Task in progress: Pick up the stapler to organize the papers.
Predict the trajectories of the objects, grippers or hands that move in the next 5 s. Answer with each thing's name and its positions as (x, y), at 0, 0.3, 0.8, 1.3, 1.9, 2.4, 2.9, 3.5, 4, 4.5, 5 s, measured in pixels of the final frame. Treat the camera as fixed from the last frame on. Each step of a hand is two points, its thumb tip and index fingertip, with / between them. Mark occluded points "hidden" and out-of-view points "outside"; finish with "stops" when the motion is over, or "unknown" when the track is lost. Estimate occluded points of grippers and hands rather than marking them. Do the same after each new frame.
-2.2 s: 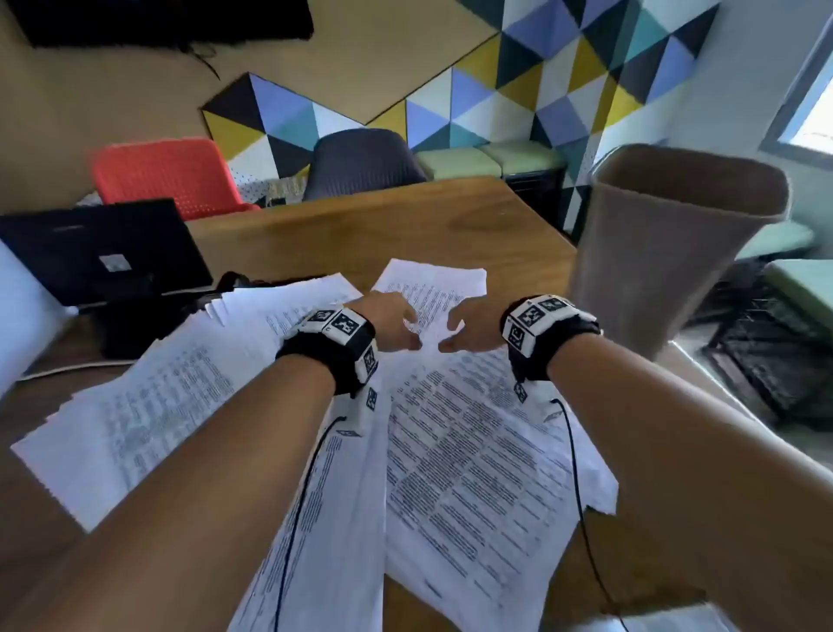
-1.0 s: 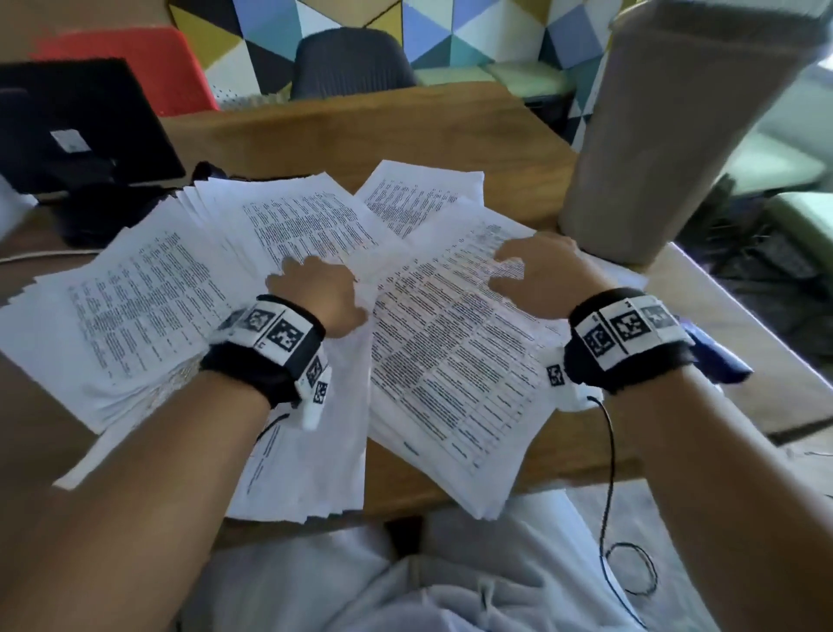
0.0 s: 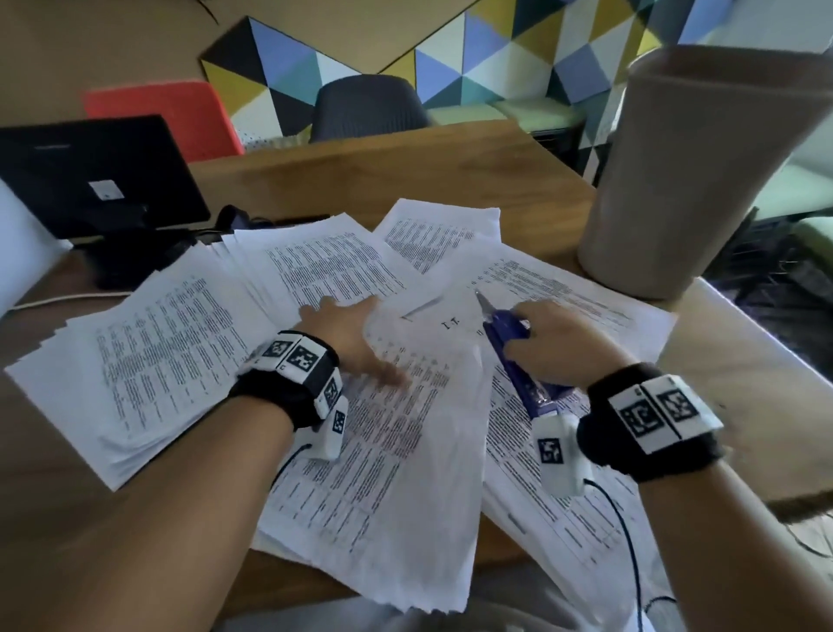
blue stapler: (518, 358) (492, 377) (521, 346) (547, 369) (555, 368) (552, 370) (554, 366) (566, 327) (503, 325) (478, 299) (465, 328)
bundle of printed sheets: (384, 450) (374, 449) (387, 401) (390, 403) (371, 421) (404, 362) (414, 366) (445, 392) (458, 408) (453, 388) (444, 391)
left hand: (409, 382)/(371, 296) (364, 341)/(348, 287) (355, 291)/(328, 247) (463, 510)/(513, 422) (478, 407)/(466, 378) (442, 254)/(428, 268) (385, 216)/(372, 229) (414, 305)/(408, 287) (411, 341)/(413, 311) (408, 292)/(379, 304) (406, 300)/(412, 302)
right hand: (513, 343)/(510, 340) (482, 360)/(478, 344) (508, 326)/(512, 329) (535, 349)/(539, 358) (545, 345)/(544, 350) (538, 344)/(536, 351) (542, 342)/(541, 349) (550, 308)/(553, 310) (480, 308)/(489, 290) (460, 288)/(469, 266) (451, 317)/(453, 302)

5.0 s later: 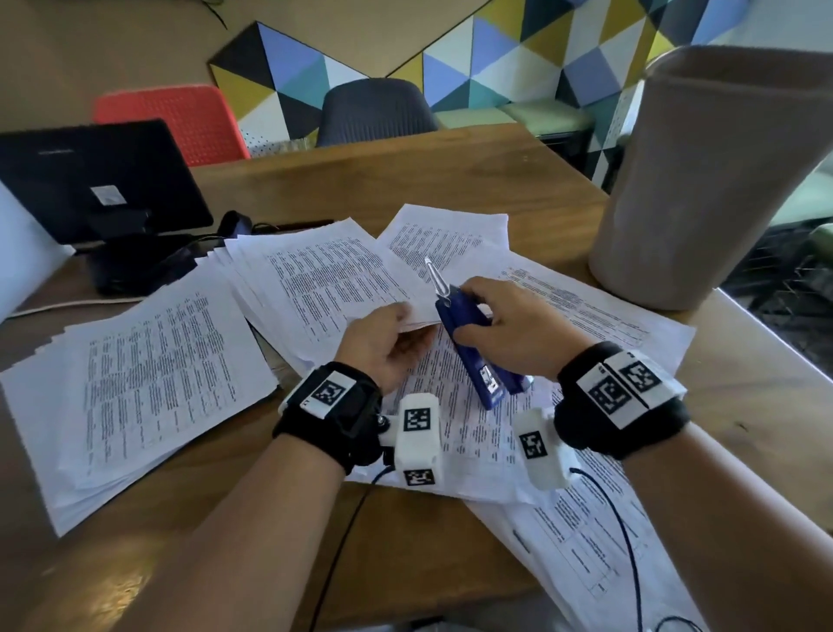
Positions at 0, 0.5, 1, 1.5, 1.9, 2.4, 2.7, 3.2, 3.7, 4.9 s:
blue stapler: (471, 344) (442, 324) (414, 308) (413, 311) (414, 312) (413, 313) (414, 311) (413, 310) (414, 313) (406, 298)
bundle of printed sheets: (449, 404) (391, 311) (359, 282) (358, 278) (355, 276) (354, 278) (355, 277) (354, 278) (353, 275) (354, 249)
left hand: (410, 311)/(416, 312) (390, 266)/(386, 260) (365, 255)/(358, 249) (371, 255)/(357, 246) (371, 254)/(360, 245) (373, 256)/(368, 248) (376, 254)/(376, 249) (376, 257)/(375, 250) (375, 255)/(377, 250) (368, 228)/(365, 227)
right hand: (457, 330)/(459, 314) (409, 289)/(400, 268) (392, 274)/(372, 261) (393, 268)/(375, 255) (393, 269)/(376, 253) (394, 268)/(374, 255) (395, 267)/(376, 253) (392, 267)/(369, 251) (392, 267)/(369, 249) (381, 263)/(371, 226)

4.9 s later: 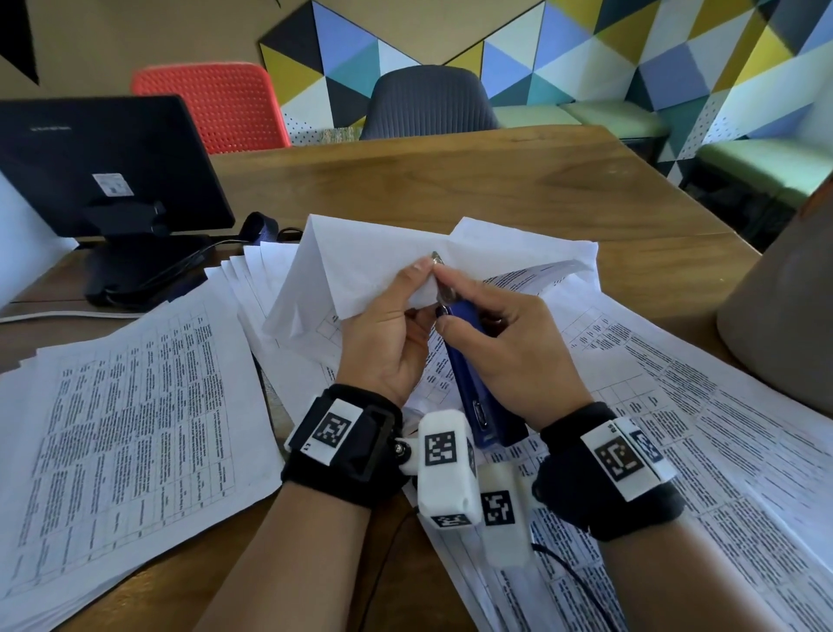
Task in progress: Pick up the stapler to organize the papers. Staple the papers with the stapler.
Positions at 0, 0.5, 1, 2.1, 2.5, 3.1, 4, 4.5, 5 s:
blue stapler: (474, 371) (471, 374) (480, 380) (478, 373) (471, 372) (475, 372) (470, 378) (471, 368) (497, 284)
bundle of printed sheets: (404, 287) (441, 272) (381, 291) (384, 285) (380, 289) (381, 287) (354, 299) (360, 304) (391, 319)
left hand: (427, 262)/(421, 256) (431, 265)/(440, 264) (425, 273)/(418, 262) (439, 274)/(435, 260) (408, 272)/(394, 254) (428, 273)/(425, 260) (415, 267)/(413, 269) (379, 257)/(297, 198) (387, 218)/(385, 183)
right hand: (441, 315)/(433, 263) (442, 318)/(436, 264) (447, 314)/(432, 274) (450, 305)/(443, 263) (441, 313)/(434, 261) (446, 310)/(431, 269) (426, 319)/(422, 298) (441, 308)/(440, 285) (493, 226)/(500, 208)

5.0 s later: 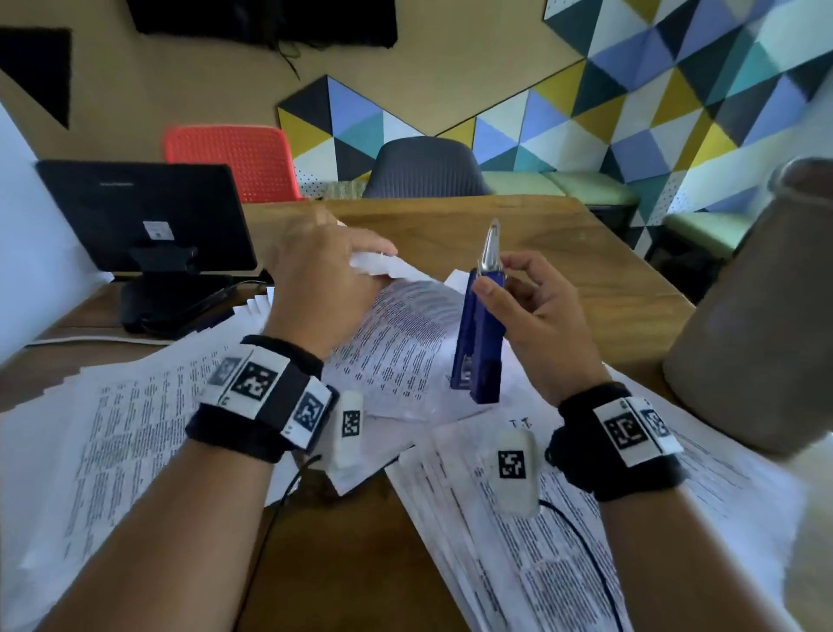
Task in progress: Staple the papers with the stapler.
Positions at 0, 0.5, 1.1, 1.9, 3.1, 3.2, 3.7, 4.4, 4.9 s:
blue stapler: (480, 328) (649, 353) (558, 543) (524, 527) (506, 502) (507, 502) (511, 505) (502, 505) (521, 502)
bundle of printed sheets: (397, 352) (464, 269) (514, 533) (511, 542) (503, 527) (503, 527) (503, 530) (500, 532) (505, 519)
left hand: (399, 274)/(399, 249) (451, 54)/(381, 108) (448, 427)/(448, 405) (447, 431)/(446, 418) (453, 437)/(444, 411) (450, 436)/(444, 412) (450, 439)/(443, 415) (449, 433)/(441, 412) (455, 440)/(447, 416)
right hand: (478, 285)/(484, 272) (629, 242)/(628, 191) (517, 499)/(496, 458) (493, 462)/(478, 418) (469, 445)/(459, 408) (469, 444)/(463, 402) (477, 454)/(465, 399) (464, 433)/(453, 396) (477, 443)/(457, 407)

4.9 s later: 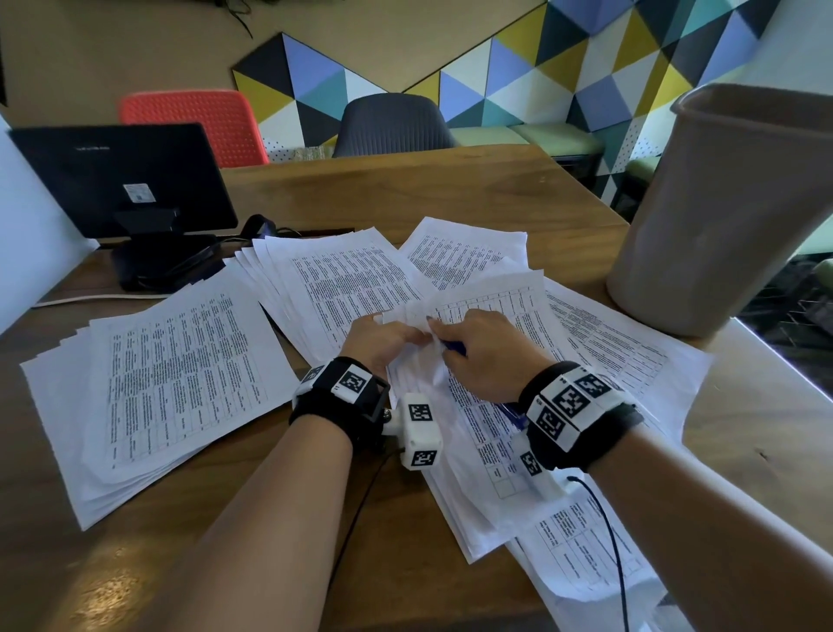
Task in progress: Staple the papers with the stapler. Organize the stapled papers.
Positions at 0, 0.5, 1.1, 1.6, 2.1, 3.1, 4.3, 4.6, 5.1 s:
blue stapler: (484, 382) (523, 370) (815, 51) (821, 60) (629, 368) (757, 377) stops
bundle of printed sheets: (475, 404) (484, 408) (530, 305) (518, 314) (474, 308) (521, 257) (539, 246) (539, 237) (502, 238)
left hand: (431, 346)/(423, 330) (435, 338)/(425, 320) (502, 211)/(484, 191) (480, 220)/(449, 190) (440, 218)/(392, 199) (439, 199)/(431, 179) (451, 191)/(392, 109) (513, 150)/(517, 140) (404, 211)/(399, 187)
right hand: (448, 343)/(431, 321) (474, 326)/(459, 294) (767, 54)/(781, 55) (759, 58)/(742, 76) (585, 347)/(608, 344) (564, 246)/(574, 221) (584, 232)/(589, 208) (572, 212)/(584, 181) (603, 275)/(596, 251)

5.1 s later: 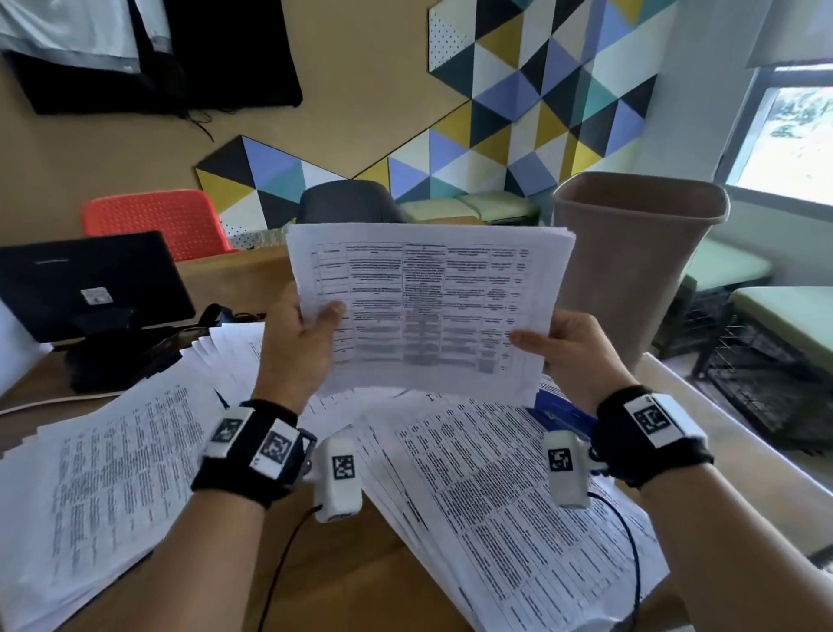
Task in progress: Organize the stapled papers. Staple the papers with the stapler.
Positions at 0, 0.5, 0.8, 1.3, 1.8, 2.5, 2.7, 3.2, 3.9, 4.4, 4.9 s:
blue stapler: (570, 420) (570, 420) (570, 420) (570, 420) (570, 420) (570, 420) (570, 420) (570, 420) (562, 298) (484, 149) (438, 172)
bundle of printed sheets: (427, 313) (432, 352) (438, 354) (450, 307) (456, 286) (444, 330) (459, 323) (455, 340) (417, 356) (421, 360) (421, 370)
left hand: (339, 299)/(334, 278) (355, 382)/(343, 357) (350, 383)/(347, 361) (349, 347)/(353, 329) (334, 299)/(329, 289) (357, 223)/(365, 192) (355, 235)/(364, 197) (358, 246)/(373, 211) (342, 257)/(338, 225) (389, 247)/(390, 264) (418, 246)/(413, 254)
right hand: (516, 335)/(508, 315) (509, 390)/(496, 372) (514, 393)/(498, 371) (520, 374)/(505, 351) (506, 375)/(505, 351) (508, 283)/(507, 267) (516, 285)/(516, 273) (519, 301)/(516, 284) (559, 313)/(572, 312) (456, 190)/(464, 185) (444, 190)/(442, 207)

